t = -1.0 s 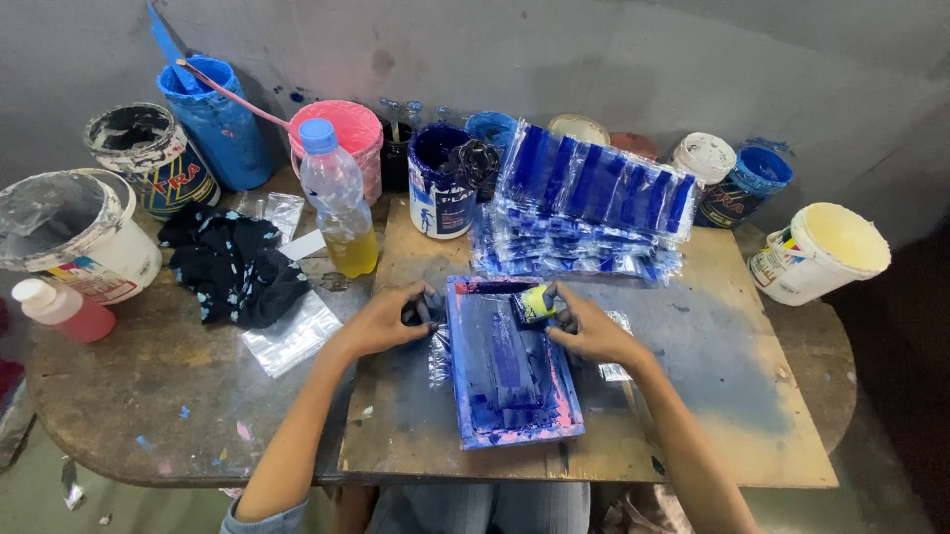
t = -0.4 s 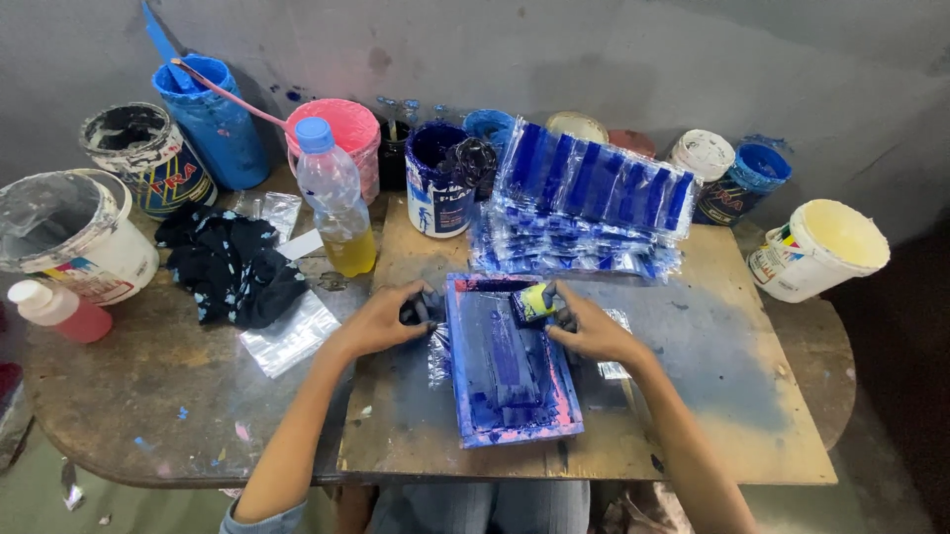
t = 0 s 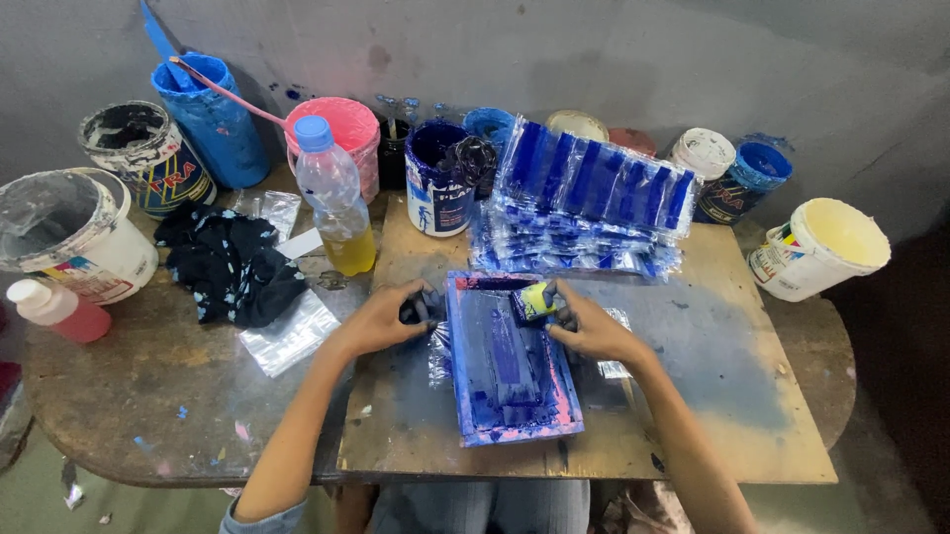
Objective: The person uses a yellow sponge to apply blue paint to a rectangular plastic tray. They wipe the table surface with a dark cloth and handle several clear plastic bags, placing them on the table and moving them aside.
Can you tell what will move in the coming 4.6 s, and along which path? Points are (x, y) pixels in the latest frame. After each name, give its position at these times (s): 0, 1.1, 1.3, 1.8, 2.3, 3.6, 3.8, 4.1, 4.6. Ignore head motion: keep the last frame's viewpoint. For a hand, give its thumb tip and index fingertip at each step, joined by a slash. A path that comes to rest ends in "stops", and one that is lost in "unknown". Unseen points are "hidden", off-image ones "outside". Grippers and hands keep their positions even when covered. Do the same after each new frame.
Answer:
blue-stained rectangular printing frame: (512, 357) (516, 360) (517, 360) (554, 338) (577, 325) (528, 356) stops
small yellow sponge squeegee: (534, 300) (534, 301) (535, 301) (573, 280) (596, 269) (551, 300) (551, 302) (548, 296) (518, 291)
left hand: (430, 327)/(435, 300) (430, 324)/(427, 300) (433, 326)/(434, 307) (429, 324)/(436, 307) (424, 316)/(430, 293) (428, 296)/(419, 274) (440, 310)/(435, 276) (465, 343)/(469, 288) (475, 352)/(478, 299)
right hand: (550, 328)/(547, 293) (552, 330)/(546, 296) (552, 329)/(546, 289) (587, 311)/(587, 273) (610, 298)/(611, 268) (562, 322)/(567, 290) (555, 301)/(569, 285) (551, 300)/(557, 271) (531, 295)/(524, 290)

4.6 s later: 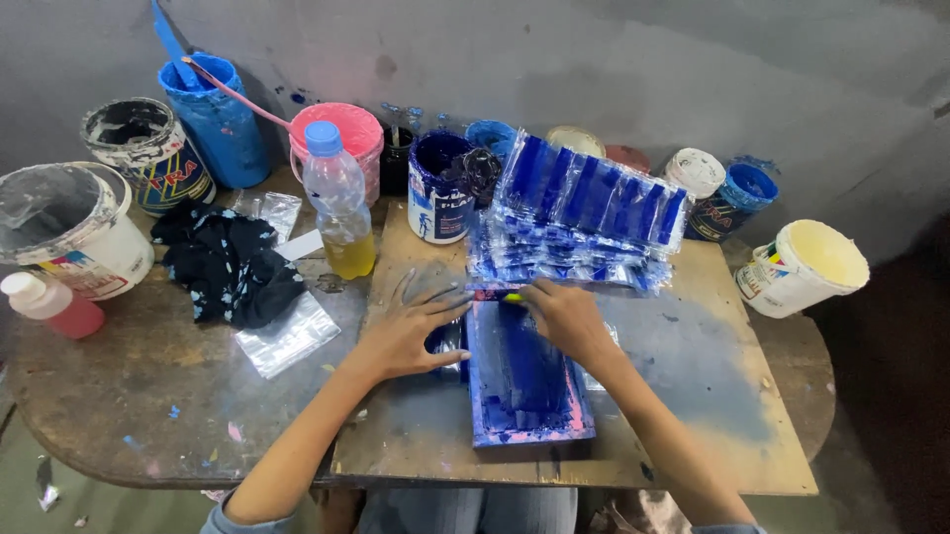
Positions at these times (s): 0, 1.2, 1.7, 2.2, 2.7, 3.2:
small yellow sponge squeegee: (515, 298) (523, 362) (507, 311) (510, 381) (504, 313) (502, 336)
left hand: (474, 357)/(477, 305) (473, 369)/(472, 307) (480, 366)/(476, 305) (472, 369)/(469, 305) (477, 372)/(477, 298) (479, 367)/(480, 284)
right hand: (528, 303)/(521, 297) (539, 367)/(530, 364) (529, 324)/(514, 315) (531, 403)/(516, 379) (518, 324)/(512, 316) (531, 345)/(509, 333)

